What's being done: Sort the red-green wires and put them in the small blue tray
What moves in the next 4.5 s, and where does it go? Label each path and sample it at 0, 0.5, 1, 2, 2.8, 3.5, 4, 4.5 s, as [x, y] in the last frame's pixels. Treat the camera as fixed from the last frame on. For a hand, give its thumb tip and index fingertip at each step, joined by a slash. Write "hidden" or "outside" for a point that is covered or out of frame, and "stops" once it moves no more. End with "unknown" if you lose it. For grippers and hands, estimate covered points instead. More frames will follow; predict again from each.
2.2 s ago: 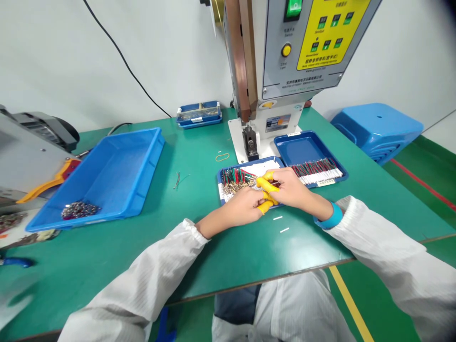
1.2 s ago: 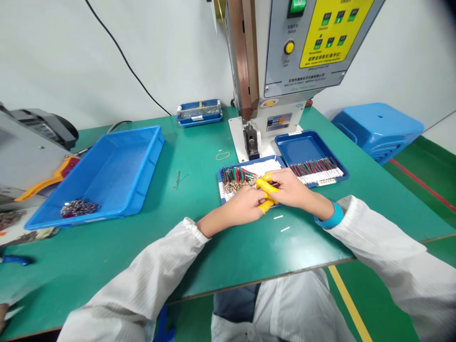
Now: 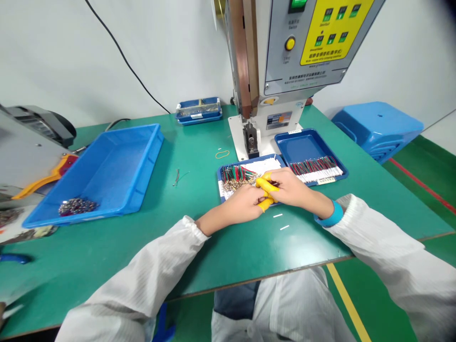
right hand: [261, 185]/[265, 194] [261, 185]/[266, 194] [261, 185]/[268, 195] [262, 186]/[274, 194] [262, 187]/[274, 194] [264, 187]/[273, 195] [263, 187]/[273, 195] [268, 172]/[262, 169]

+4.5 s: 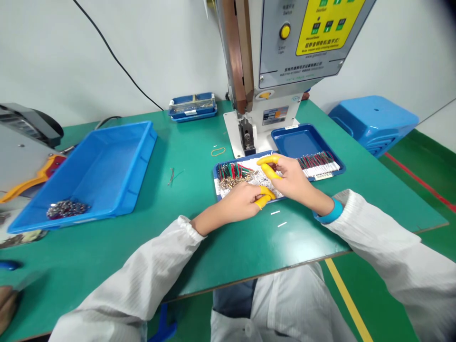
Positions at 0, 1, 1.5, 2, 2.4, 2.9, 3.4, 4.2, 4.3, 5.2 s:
left hand: [261, 200]/[266, 206] [269, 191]/[271, 192] [268, 189]/[269, 191] [262, 184]/[254, 197] [263, 189]/[258, 198] [250, 202]/[258, 210] [250, 203]/[265, 208] stops
right hand: [264, 169]/[258, 167] [270, 165]/[263, 159] [272, 161]/[267, 169] [274, 161]/[272, 176] [273, 158]/[271, 175] [269, 160]/[264, 172] [274, 158]/[264, 164] [289, 152]/[259, 147] [285, 155]/[259, 148] [268, 175]/[255, 161]

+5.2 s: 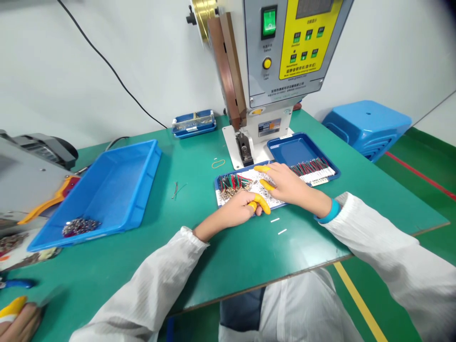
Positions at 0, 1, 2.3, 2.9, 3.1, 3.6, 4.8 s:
right hand: [267, 184]/[254, 171] [264, 184]/[255, 182] [264, 178]/[254, 175] [263, 178]/[254, 175] [262, 180]/[254, 176] [262, 178]/[255, 175] [264, 178]/[253, 167]

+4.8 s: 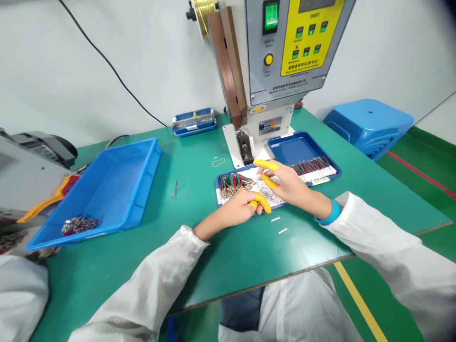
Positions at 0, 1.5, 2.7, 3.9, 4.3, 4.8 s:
right hand: [265, 177]/[254, 165] [263, 179]/[252, 173] [264, 183]/[253, 182] [259, 191]/[253, 187] stops

